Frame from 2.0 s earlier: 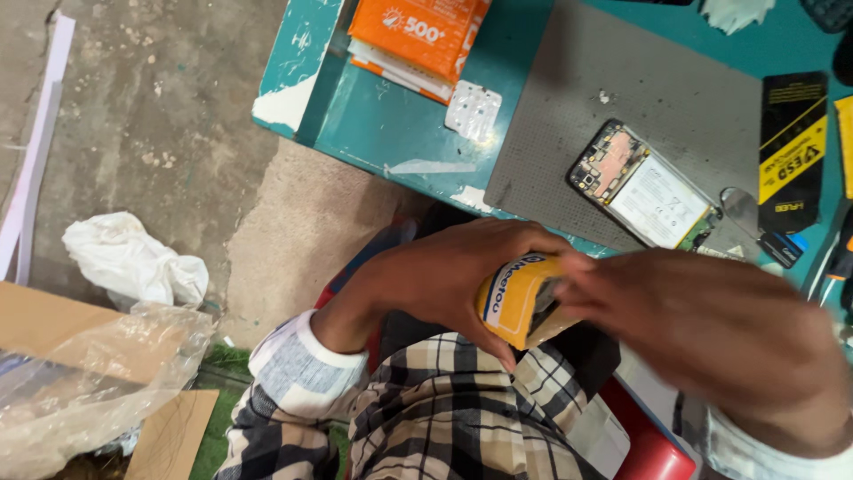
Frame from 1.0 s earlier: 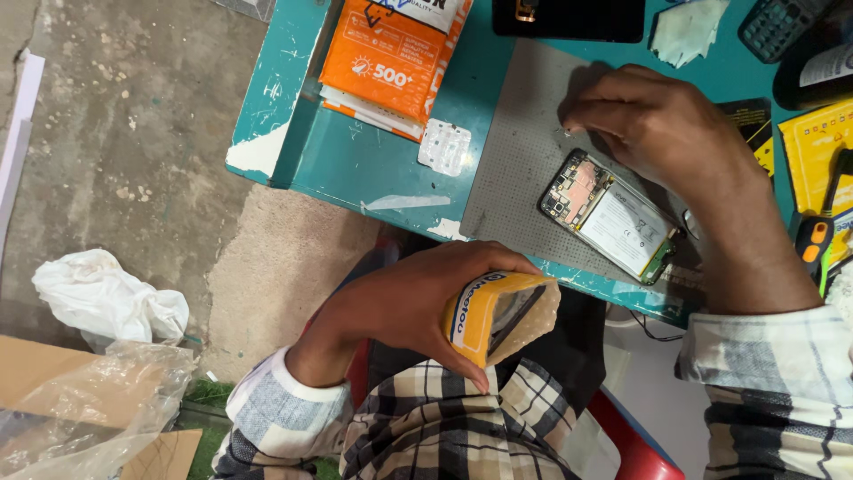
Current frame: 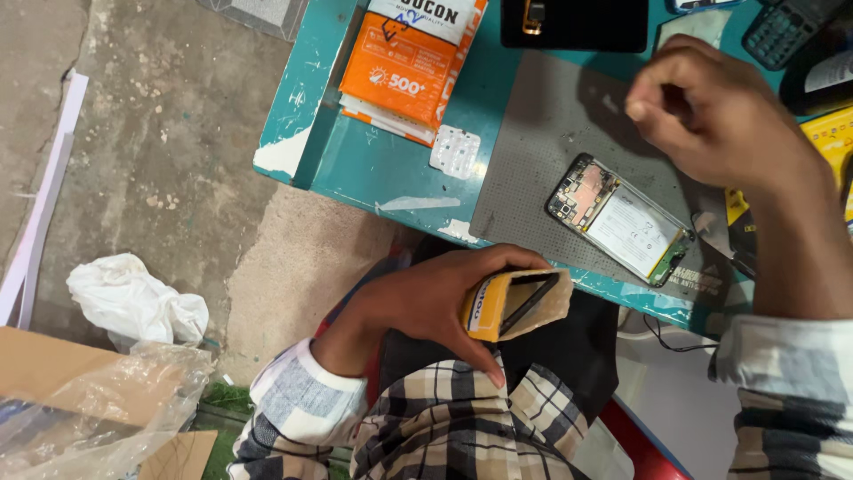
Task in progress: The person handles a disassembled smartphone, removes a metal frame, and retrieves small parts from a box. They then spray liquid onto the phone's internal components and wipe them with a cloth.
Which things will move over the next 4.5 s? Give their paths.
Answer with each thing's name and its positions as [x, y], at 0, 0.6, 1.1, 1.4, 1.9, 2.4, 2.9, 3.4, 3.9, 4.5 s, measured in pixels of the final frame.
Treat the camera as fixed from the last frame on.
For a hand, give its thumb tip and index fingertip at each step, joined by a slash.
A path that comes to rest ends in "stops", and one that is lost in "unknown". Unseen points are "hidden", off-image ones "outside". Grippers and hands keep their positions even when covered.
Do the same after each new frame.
yellow Meetoo padded envelope: [512, 304] [507, 314] [509, 318] [511, 318] [520, 325] [519, 333] [515, 327] [503, 318] [517, 324] [521, 326]
left hand: [496, 387]/[546, 267] [496, 392]/[545, 272] [497, 394]/[545, 278] [494, 392]/[546, 273] [496, 403]/[553, 285] [496, 409]/[549, 291] [494, 409]/[540, 290] [495, 396]/[542, 276] [494, 398]/[550, 284] [500, 403]/[555, 286]
right hand: [631, 120]/[639, 103] [549, 312]/[535, 289] [555, 316]/[542, 298] [568, 311]/[556, 293] [604, 137]/[597, 117] [604, 136]/[590, 130] [596, 141]/[595, 132] [545, 323]/[540, 301] [586, 250]/[581, 235] [598, 152]/[592, 136]

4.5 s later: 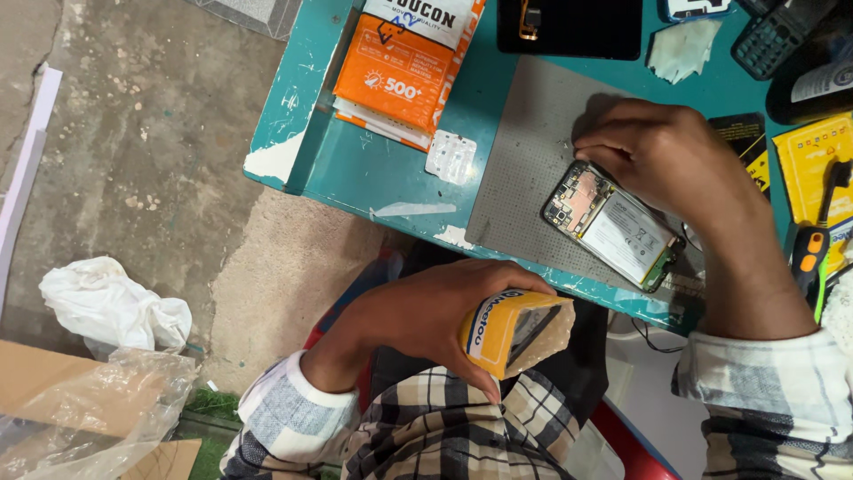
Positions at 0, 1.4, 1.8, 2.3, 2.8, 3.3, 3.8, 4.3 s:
yellow Meetoo padded envelope: [514, 331] [498, 325] [497, 326] [508, 328] [510, 331] [509, 330] [507, 342] [505, 344]
left hand: [494, 408]/[547, 291] [484, 401]/[535, 282] [483, 402]/[536, 281] [486, 406]/[541, 288] [488, 410]/[543, 289] [487, 411]/[542, 290] [492, 412]/[546, 305] [494, 411]/[540, 309]
right hand: [588, 158]/[582, 142] [546, 324]/[531, 301] [555, 313]/[534, 296] [595, 149]/[559, 137] [583, 144]/[568, 140] [613, 130]/[615, 123] [538, 350]/[546, 330] [546, 357]/[536, 330]

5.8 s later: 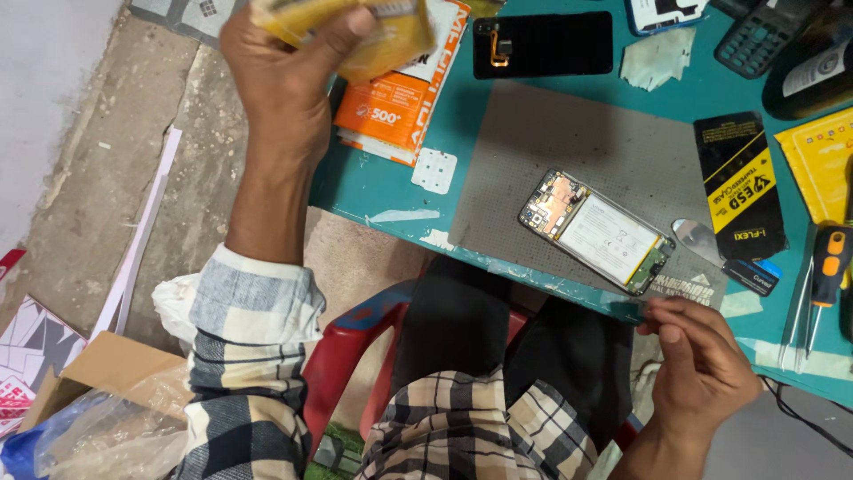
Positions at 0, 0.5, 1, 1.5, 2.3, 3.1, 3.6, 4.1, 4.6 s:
yellow Meetoo padded envelope: [353, 29] [396, 61] [421, 62] [409, 72] [405, 87] stops
disassembled smartphone with exposed battery: [596, 232] [596, 232] [596, 232] [582, 232] [586, 235] [561, 225] [570, 235] [506, 218] [486, 124]
left hand: [365, 27]/[351, 6] [368, 119]/[382, 79] [381, 118]/[408, 90] [364, 133]/[402, 68] [521, 246]/[501, 172] [498, 237]/[495, 201] [509, 239]/[505, 202] [527, 228]/[532, 199] [479, 84]/[518, 79]
right hand: [664, 318]/[661, 313] [647, 317]/[643, 307] [647, 303]/[650, 295] [584, 289]/[633, 216] [580, 284]/[661, 231] [566, 283]/[624, 207] [575, 268]/[603, 226] [520, 262]/[543, 227] [748, 217]/[768, 203]

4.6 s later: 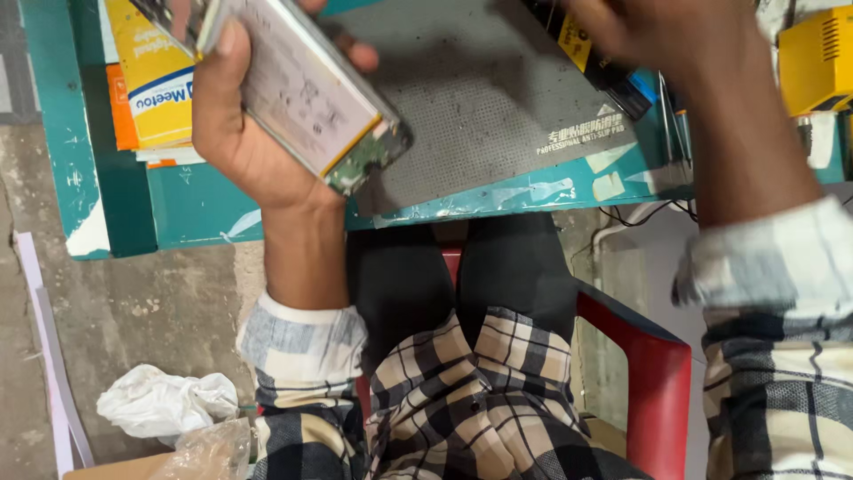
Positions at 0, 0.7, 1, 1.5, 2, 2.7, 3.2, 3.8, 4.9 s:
yellow Meetoo padded envelope: [157, 83] [157, 83] [157, 83] [157, 83] [157, 83] [128, 77] [110, 59] [134, 63] [191, 91]
disassembled smartphone with exposed battery: [287, 83] [360, 143] [362, 145] [368, 158] [415, 152] [457, 160] [446, 170] [463, 165] [410, 143]
left hand: [224, 45]/[275, 14] [334, 137]/[360, 82] [338, 137]/[368, 84] [348, 151]/[380, 112] [381, 141]/[415, 121] [423, 127]/[434, 108] [420, 138]/[443, 133] [436, 127]/[460, 118] [396, 138]/[426, 115]
right hand: [607, 46]/[621, 19] [493, 201]/[498, 166] [489, 162]/[488, 137] [483, 150]/[482, 144] [293, 142]/[289, 116] [187, 144]/[171, 143] [127, 76]/[122, 80] [153, 68]/[132, 73] [566, 140]/[570, 123]

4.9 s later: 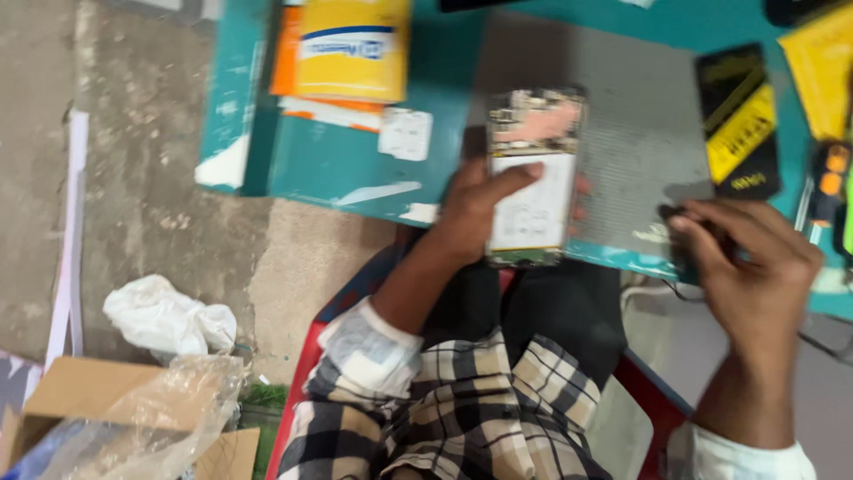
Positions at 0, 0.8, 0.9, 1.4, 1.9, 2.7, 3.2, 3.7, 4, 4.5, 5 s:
disassembled smartphone with exposed battery: [533, 176] [488, 302] [482, 303] [481, 301] [482, 294] [480, 296] [475, 294] [474, 294] [474, 293] stops
left hand: [534, 171]/[563, 157] [479, 313]/[522, 308] [470, 315]/[518, 311] [468, 310]/[520, 307] [473, 306]/[515, 302] [468, 304]/[512, 297] [462, 302]/[502, 290] [460, 303]/[500, 289] [461, 303]/[503, 292] [456, 302]/[497, 287] [452, 301]/[502, 300]
right hand: [683, 224]/[696, 210] [522, 117]/[518, 99] [474, 91]/[470, 75] [446, 63]/[449, 59] [678, 200]/[686, 189] [674, 261]/[683, 259] [656, 268]/[670, 272] [677, 250]/[693, 260] [667, 257]/[685, 270] [675, 231]/[690, 229] [806, 269]/[808, 268]

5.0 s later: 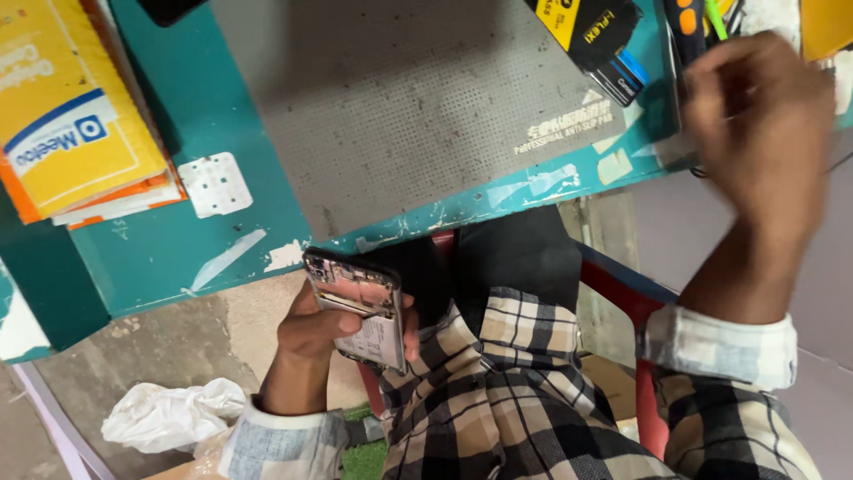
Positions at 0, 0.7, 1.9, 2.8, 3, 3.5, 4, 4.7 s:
disassembled smartphone with exposed battery: [357, 309] [354, 308] [364, 317] [367, 326] [364, 342] [340, 290] [383, 218] [393, 194]
black and yellow ESD tempered glass pack: [586, 27] [586, 27] [586, 27] [573, 3] [551, 31] [454, 111] [450, 94] [460, 77]
left hand: [347, 329]/[399, 299] [341, 325]/[395, 301] [356, 336]/[405, 306] [352, 347]/[408, 311] [350, 350]/[409, 310] [333, 309]/[378, 255] [374, 240]/[390, 202] [394, 210]/[401, 177]
right hand: [714, 93]/[716, 90] [831, 69]/[836, 60] [557, 156]/[579, 112] [630, 93]/[626, 89] [636, 89]/[646, 69] [533, 142]/[540, 116] [515, 127]/[522, 102] [514, 131]/[539, 104]

